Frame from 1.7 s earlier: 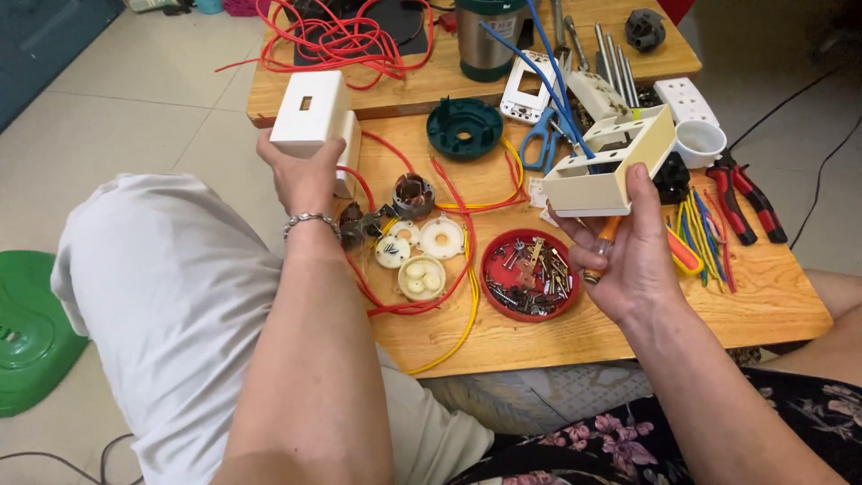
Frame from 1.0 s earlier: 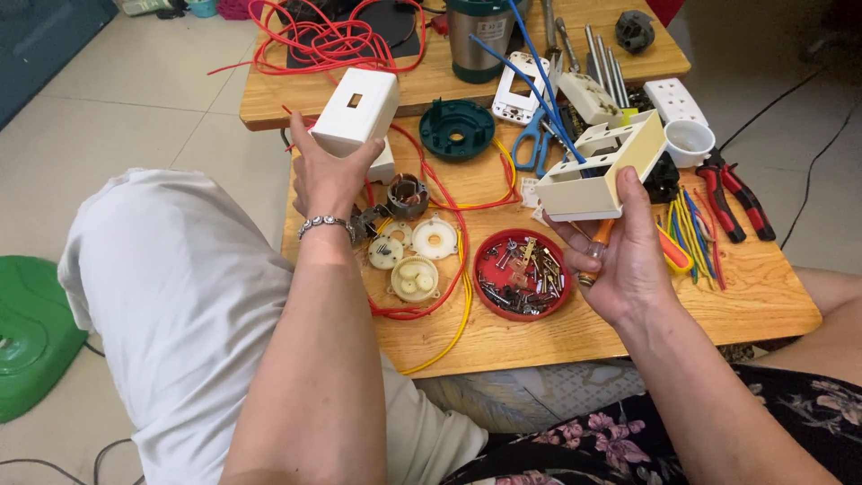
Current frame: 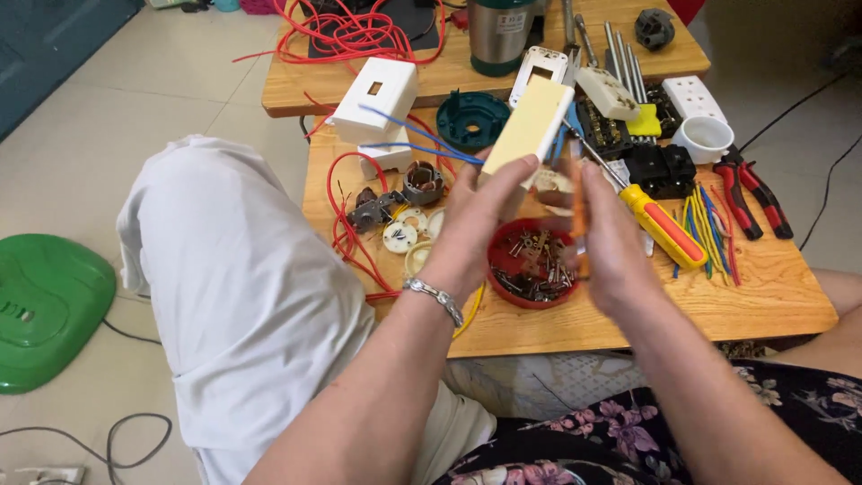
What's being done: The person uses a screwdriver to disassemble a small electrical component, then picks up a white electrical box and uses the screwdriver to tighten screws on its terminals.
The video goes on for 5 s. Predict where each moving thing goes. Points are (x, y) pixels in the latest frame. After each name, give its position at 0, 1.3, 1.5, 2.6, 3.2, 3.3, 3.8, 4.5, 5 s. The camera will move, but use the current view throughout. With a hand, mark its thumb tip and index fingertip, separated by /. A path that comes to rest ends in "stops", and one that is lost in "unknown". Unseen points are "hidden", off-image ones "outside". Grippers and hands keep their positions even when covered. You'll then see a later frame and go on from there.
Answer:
cream socket box with blue wires: (528, 131) (504, 115) (536, 133) (585, 159) (587, 160) (586, 166) (580, 179) (549, 199) (514, 171)
white rectangular faceplate frame: (554, 128) (516, 119) (553, 138) (614, 172) (608, 174) (607, 190) hidden hidden (515, 142)
thin orange screwdriver: (579, 218) (563, 229) (581, 222) (588, 236) (596, 230) (615, 222) (644, 226) (622, 214) (622, 205)
left hand: (545, 154)/(499, 151) (452, 132)/(480, 145) (490, 144)/(508, 158) (577, 213)/(553, 166) (584, 202)/(547, 151) (576, 208)/(548, 149) (544, 231)/(561, 163) (491, 114)/(491, 156) (493, 143)/(464, 142)
right hand: (592, 156)/(555, 164) (578, 252)/(572, 229) (582, 242)/(581, 221) (595, 179)/(572, 185) (624, 162)/(585, 169) (675, 157)/(602, 175) (651, 179)/(614, 175) (584, 248)/(588, 183) (592, 220)/(591, 167)

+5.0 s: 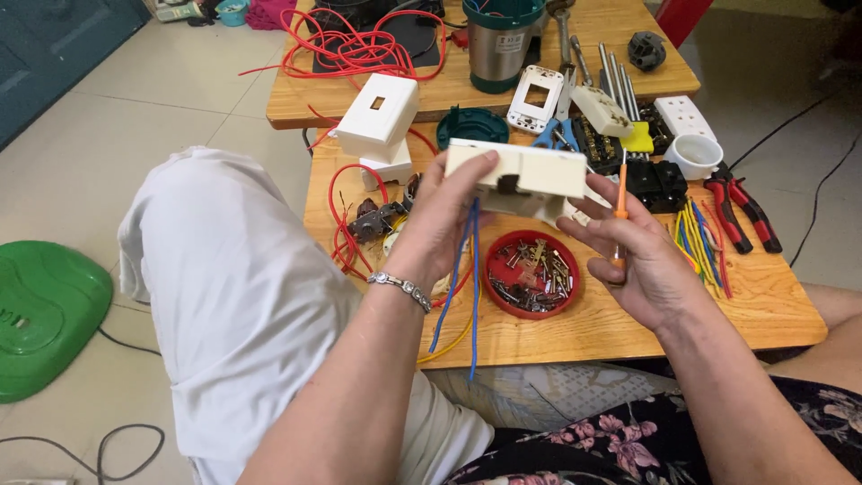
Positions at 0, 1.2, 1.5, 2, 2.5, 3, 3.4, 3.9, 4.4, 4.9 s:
cream socket box with blue wires: (516, 178) (569, 160) (508, 190) (509, 195) (510, 190) (510, 188) stops
white rectangular faceplate frame: (517, 150) (596, 157) (532, 185) (539, 194) hidden hidden hidden hidden hidden hidden
thin orange screwdriver: (621, 212) (599, 248) (557, 238) (566, 239) (561, 236) (567, 242) (563, 243) (570, 243) (579, 242) (560, 245)
left hand: (496, 150)/(468, 150) (558, 184)/(540, 200) (525, 152)/(472, 158) (536, 175)/(468, 160) (562, 175)/(483, 154) (553, 183)/(481, 151) (564, 179)/(486, 152) (563, 186)/(478, 150) (561, 177)/(480, 145) (548, 191)/(483, 153)
right hand: (591, 226)/(591, 175) (582, 208)/(579, 207) (523, 230)/(524, 215) (559, 204)/(548, 174) (564, 201)/(552, 164) (568, 205)/(556, 169) (565, 203)/(557, 165) (572, 205)/(564, 166) (574, 202)/(564, 160) (566, 209)/(561, 165)

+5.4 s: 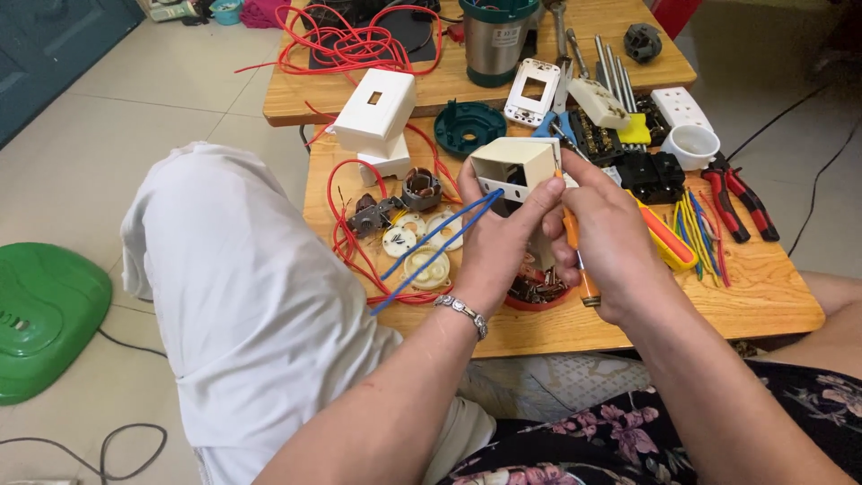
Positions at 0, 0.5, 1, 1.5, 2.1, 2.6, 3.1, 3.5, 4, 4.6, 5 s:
cream socket box with blue wires: (519, 182) (520, 191) (516, 190) (519, 189) (500, 186) (487, 178) (489, 181) (493, 180) stops
white rectangular faceplate frame: hidden (557, 189) (552, 187) (554, 186) (527, 173) (512, 167) (516, 172) (523, 174) stops
thin orange screwdriver: (571, 234) (585, 226) (580, 229) (590, 221) (582, 234) (582, 270) (570, 278) (563, 282) (570, 278) stops
left hand: (550, 187)/(486, 154) (554, 170)/(487, 144) (542, 167)/(482, 147) (524, 175)/(483, 144) (497, 163)/(469, 145) (480, 151)/(463, 138) (487, 159)/(459, 144) (516, 153)/(448, 145) (525, 156)/(452, 146) (529, 149)/(456, 133) (517, 149)/(454, 142)
right hand: (572, 196)/(563, 154) (576, 186)/(563, 150) (570, 185)/(556, 150) (579, 180)/(548, 148) (570, 193)/(541, 155) (557, 236)/(539, 201) (556, 239)/(535, 207) (553, 240)/(550, 211) (559, 242)/(553, 216) (559, 240)/(554, 214) (560, 234)/(553, 212)

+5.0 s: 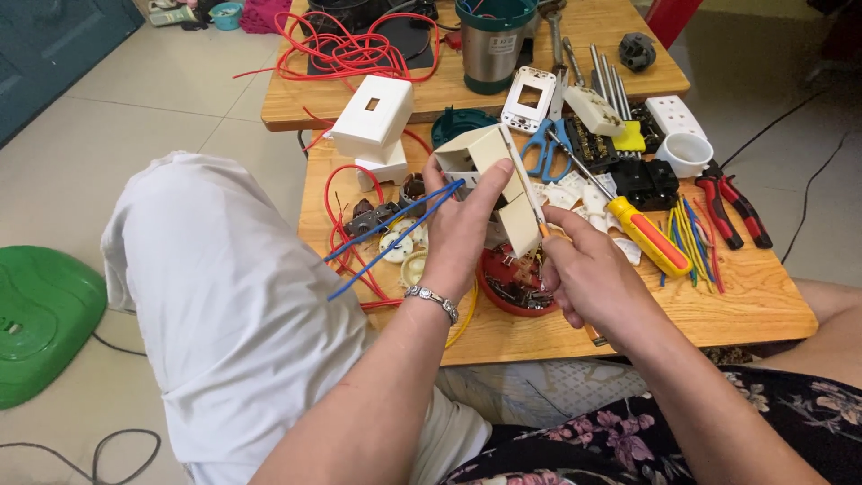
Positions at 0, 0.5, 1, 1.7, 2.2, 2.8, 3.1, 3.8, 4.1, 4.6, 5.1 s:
cream socket box with blue wires: (492, 186) (492, 191) (481, 190) (499, 202) (469, 193) (483, 193) (495, 186) (507, 175) (501, 166) (500, 175) (501, 174)
white rectangular faceplate frame: (524, 179) (534, 179) (513, 173) (547, 182) (633, 184) (593, 168) (576, 128) (537, 85) stops
thin orange screwdriver: (566, 279) (581, 279) (600, 261) (608, 262) (661, 274) (629, 251) (605, 203) (624, 182) (598, 209) (589, 234) (566, 254)
left hand: (511, 157)/(449, 148) (516, 160)/(463, 147) (490, 152)/(445, 159) (507, 163)/(477, 166) (440, 155)/(481, 161) (477, 147)/(470, 166) (502, 137)/(471, 136) (496, 131)/(488, 141) (465, 115)/(495, 118) (464, 132)/(503, 153) (480, 145)/(496, 160)
right hand: (554, 241)/(548, 218) (563, 243)/(550, 225) (561, 232)/(561, 225) (573, 226)/(572, 224) (661, 223)/(647, 225) (615, 206)/(617, 213) (600, 159)/(597, 167) (598, 133)/(611, 121) (566, 188)/(584, 163) (580, 238)/(586, 207) (572, 267)/(566, 236)

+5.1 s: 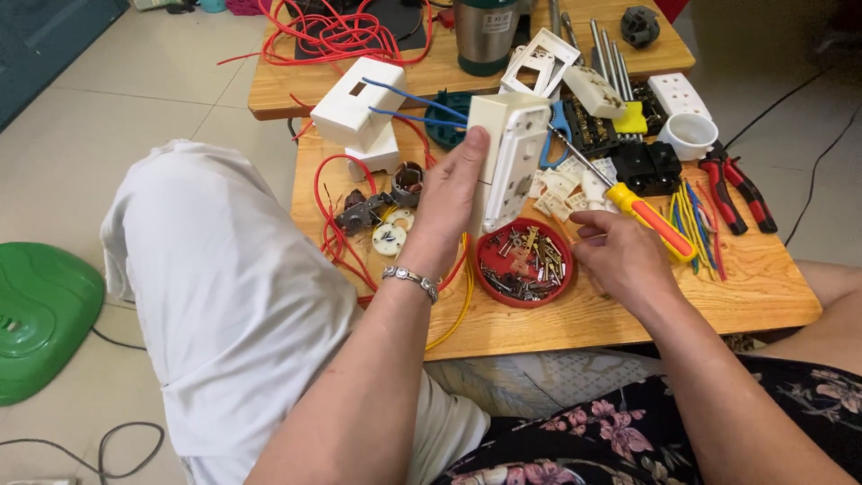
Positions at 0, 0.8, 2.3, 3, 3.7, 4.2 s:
cream socket box with blue wires: (506, 160) (540, 185) (519, 162) (528, 143) (502, 149) (508, 148)
thin orange screwdriver: (572, 242) (583, 258) stops
large yellow and red screwdriver: (629, 205) (629, 205) (632, 204) (631, 211) (631, 287) (607, 294)
left hand: (484, 130)/(500, 146) (513, 149)/(533, 179) (526, 192)/(495, 127) (539, 172)/(519, 122) (508, 169)/(490, 108) (511, 170)/(500, 107)
right hand: (579, 256)/(572, 224) (571, 207)/(566, 175) (634, 224)/(659, 203) (631, 229)/(625, 232) (628, 314)/(618, 321) (607, 316)/(599, 337)

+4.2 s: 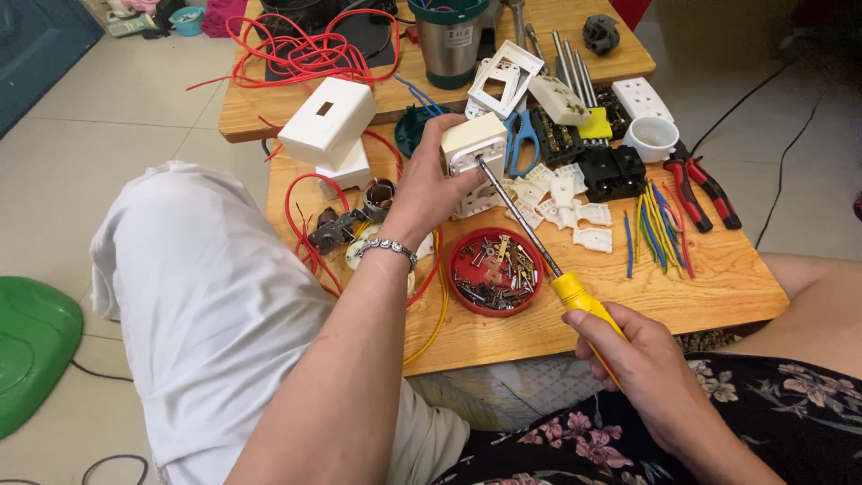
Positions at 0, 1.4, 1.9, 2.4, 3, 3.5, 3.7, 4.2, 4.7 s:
large yellow and red screwdriver: (575, 296) (569, 300) (579, 297) (560, 303) (558, 301) (561, 297) (557, 294) (564, 295) (571, 292)
right hand: (578, 318)/(572, 339) (599, 311)/(563, 322) (572, 333)/(587, 280) (566, 334)/(551, 325) (593, 311)/(541, 299) (598, 317)/(550, 315) (597, 309)/(540, 300) (574, 314)/(551, 295) (569, 322)/(577, 273)

